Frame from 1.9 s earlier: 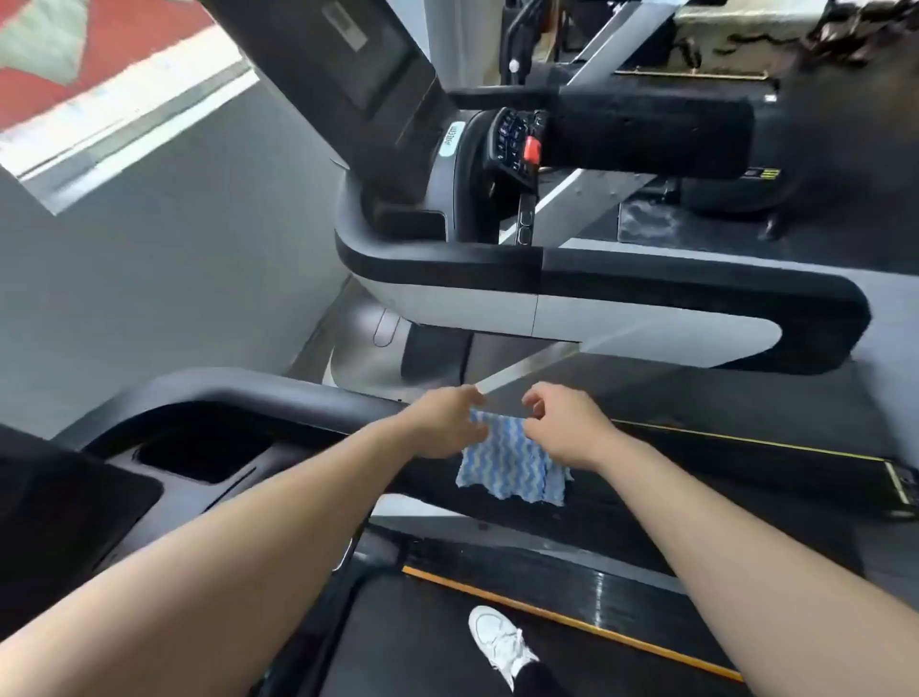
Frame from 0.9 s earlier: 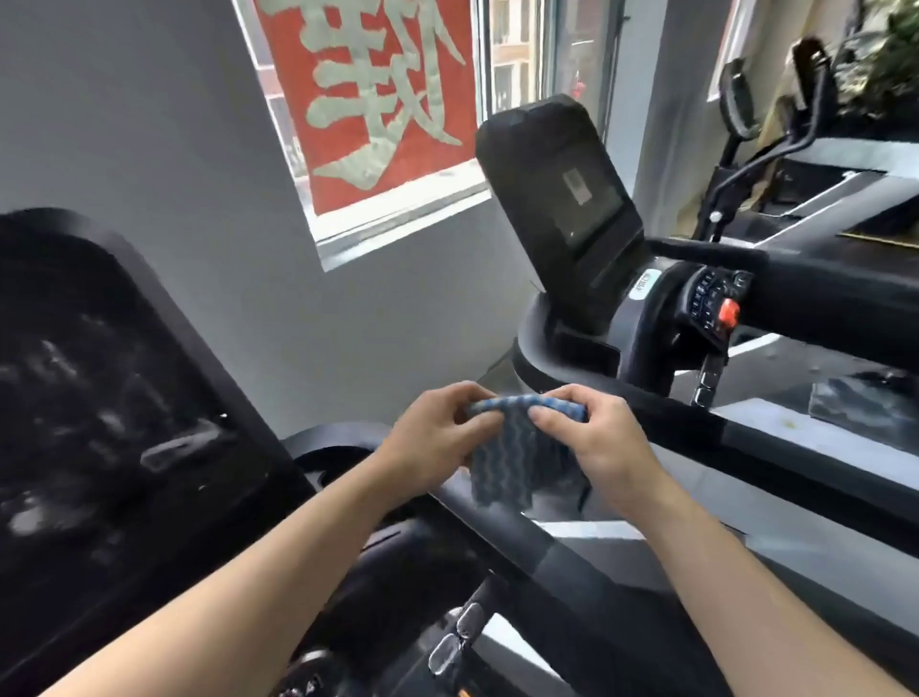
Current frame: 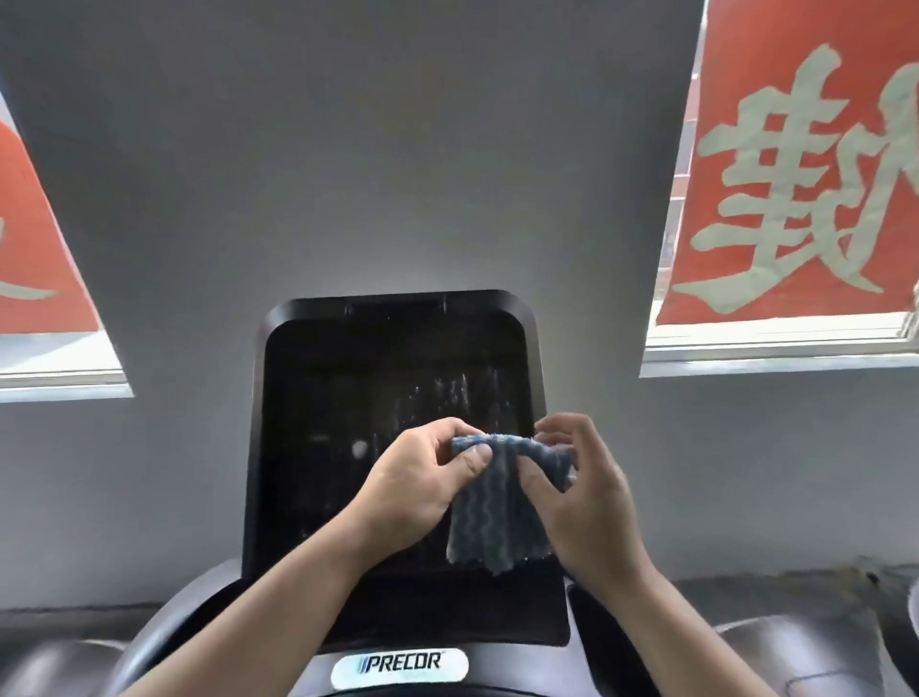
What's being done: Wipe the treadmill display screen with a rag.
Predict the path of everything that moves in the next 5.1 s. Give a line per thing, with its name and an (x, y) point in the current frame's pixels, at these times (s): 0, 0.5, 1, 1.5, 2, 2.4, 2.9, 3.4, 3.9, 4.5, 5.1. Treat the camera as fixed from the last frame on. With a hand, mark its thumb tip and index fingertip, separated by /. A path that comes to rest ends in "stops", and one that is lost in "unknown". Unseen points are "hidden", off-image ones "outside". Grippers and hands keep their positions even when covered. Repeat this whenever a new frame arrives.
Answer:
blue and white patterned rag: (500, 499) (449, 447) (477, 415) (497, 361) (484, 362) (496, 352) (491, 343) (487, 341) (487, 367) (484, 382) (493, 385)
left hand: (487, 447)/(492, 449) (447, 408)/(464, 413) (389, 402)/(398, 376) (333, 398)/(333, 375) (343, 408)/(336, 373) stops
right hand: (519, 463)/(538, 436) (438, 467)/(463, 413) (486, 419)/(489, 384) (514, 379)/(511, 358) (500, 383)/(496, 359) (510, 384)/(508, 351) (508, 372)/(506, 339) (499, 371)/(494, 338) (506, 393)/(498, 364) (503, 409)/(498, 382) (515, 414)/(512, 385)

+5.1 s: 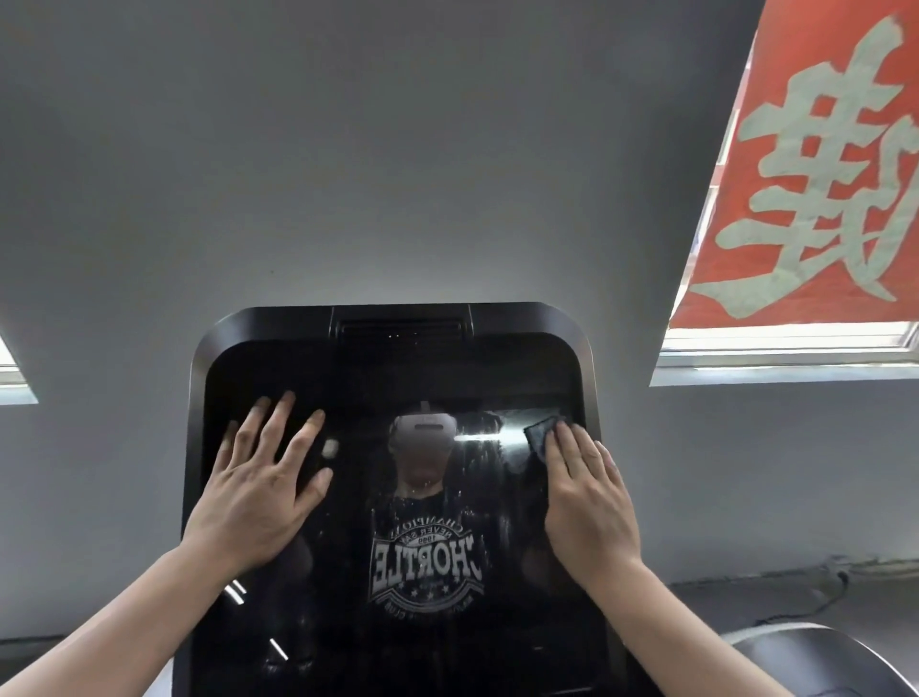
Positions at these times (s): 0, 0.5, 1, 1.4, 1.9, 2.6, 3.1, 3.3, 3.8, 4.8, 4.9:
blue and white patterned rag: (538, 437) (511, 467) (514, 480) (514, 494) (531, 492) (510, 546) (556, 523) (514, 575) (542, 571) (523, 620) (567, 611)
right hand: (575, 483)/(562, 436) (552, 515)/(534, 464) (536, 543)/(538, 488) (542, 553)/(531, 495) (560, 556)/(547, 494) (546, 607)/(529, 547) (596, 586)/(581, 528) (565, 636)/(544, 574) (571, 651)/(560, 580) outside/(548, 634) outside/(589, 621)

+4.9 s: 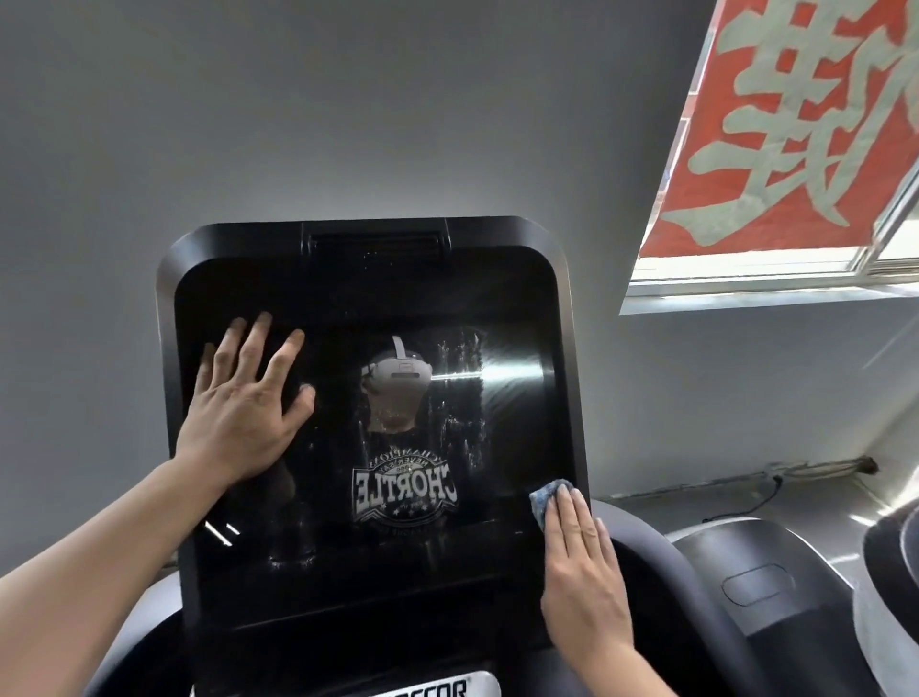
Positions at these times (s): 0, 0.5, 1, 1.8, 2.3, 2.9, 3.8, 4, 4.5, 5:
blue and white patterned rag: (544, 500) (503, 536) (549, 533) (522, 405) (476, 291) (484, 292) (477, 317) (446, 332) (449, 343) (481, 338)
right hand: (575, 568)/(563, 507) (537, 599)/(527, 547) (571, 608)/(563, 546) (549, 428)/(543, 383) (474, 330)/(488, 287) (503, 344)/(498, 285) (504, 371)/(493, 311) (486, 376)/(464, 323) (478, 396)/(457, 342) (506, 392)/(496, 335)

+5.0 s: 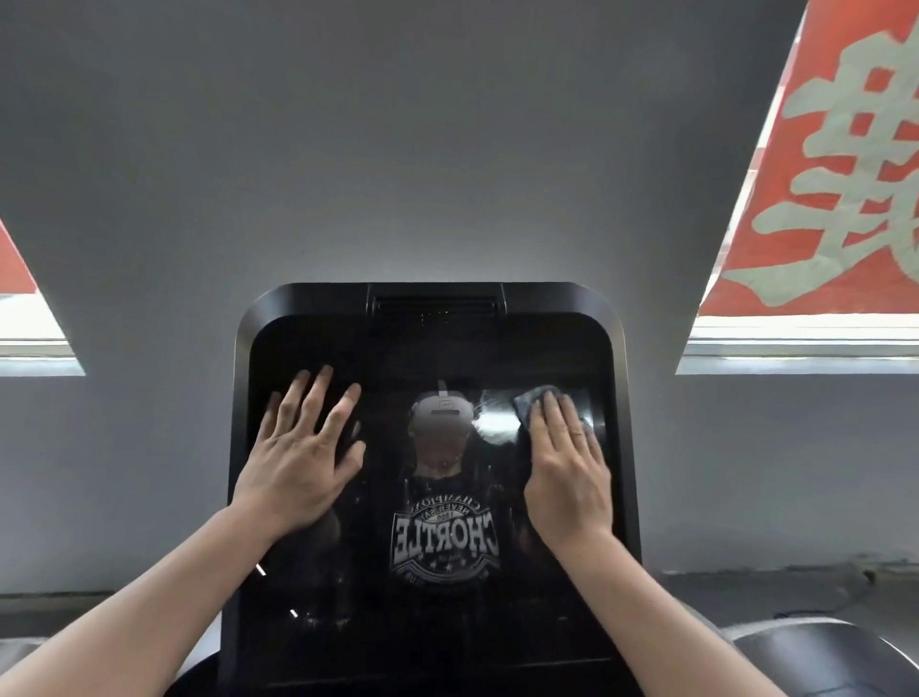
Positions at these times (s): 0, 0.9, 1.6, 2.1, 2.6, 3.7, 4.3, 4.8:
blue and white patterned rag: (531, 404) (535, 434) (501, 469) (526, 459) (528, 465) (492, 524) (479, 540) (548, 542)
right hand: (556, 462)/(547, 402) (558, 506)/(550, 438) (533, 535)/(513, 469) (539, 537)/(535, 465) (551, 540)/(544, 468) (533, 592)/(509, 527) (513, 617)/(492, 551) (570, 629)/(563, 552)

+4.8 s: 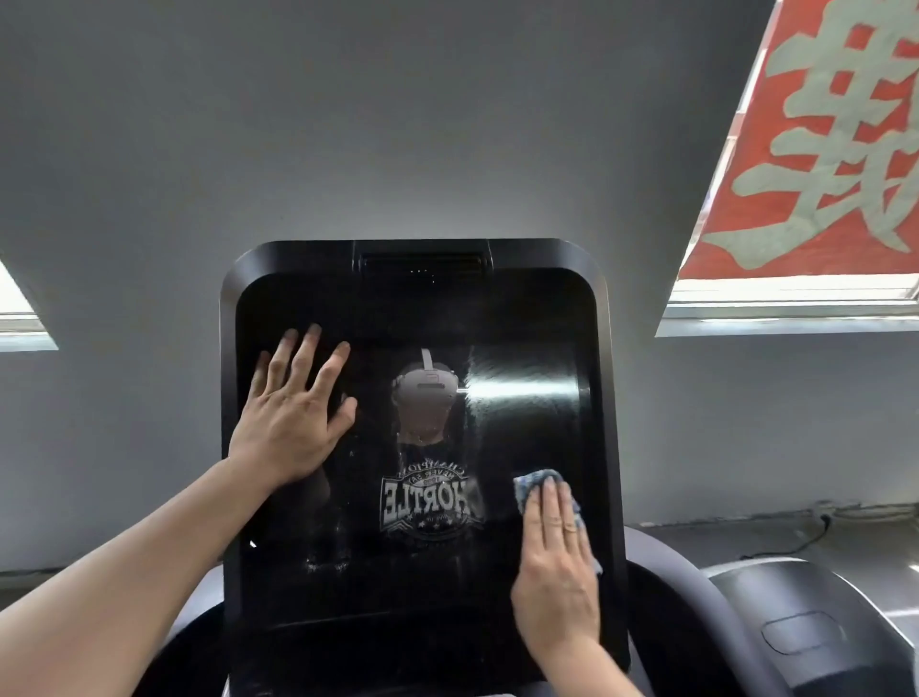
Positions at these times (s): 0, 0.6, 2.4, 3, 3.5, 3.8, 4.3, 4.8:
blue and white patterned rag: (534, 486) (530, 523) (505, 585) (440, 331) (473, 316) (466, 325) (442, 352) (436, 370)
right hand: (555, 561)/(548, 494) (555, 601)/(548, 532) (510, 591)/(494, 540) (440, 377)/(449, 329) (493, 362)/(488, 305) (493, 370)/(478, 316) (479, 391)/(458, 342) (446, 420)/(422, 372)

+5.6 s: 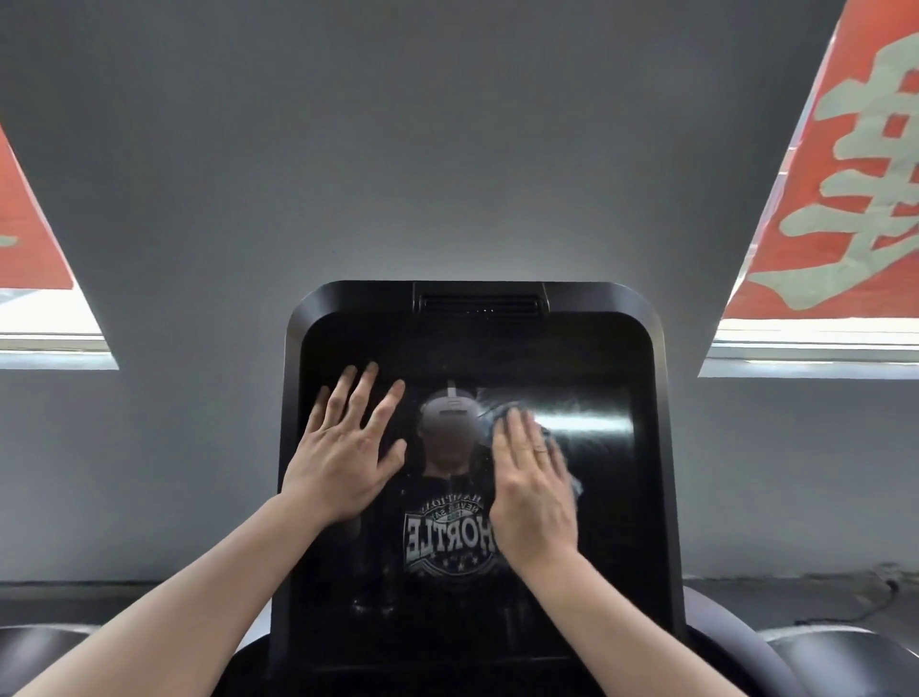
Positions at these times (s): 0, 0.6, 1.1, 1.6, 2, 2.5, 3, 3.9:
blue and white patterned rag: (503, 420) (495, 438) (520, 442) (481, 471) (515, 470) (484, 494) (493, 507) (476, 566)
right hand: (520, 481)/(507, 420) (517, 502)/(506, 440) (544, 509)/(537, 441) (516, 528)/(496, 470) (543, 531)/(534, 467) (523, 552)/(500, 492) (520, 577)/(505, 508) (504, 639)/(492, 575)

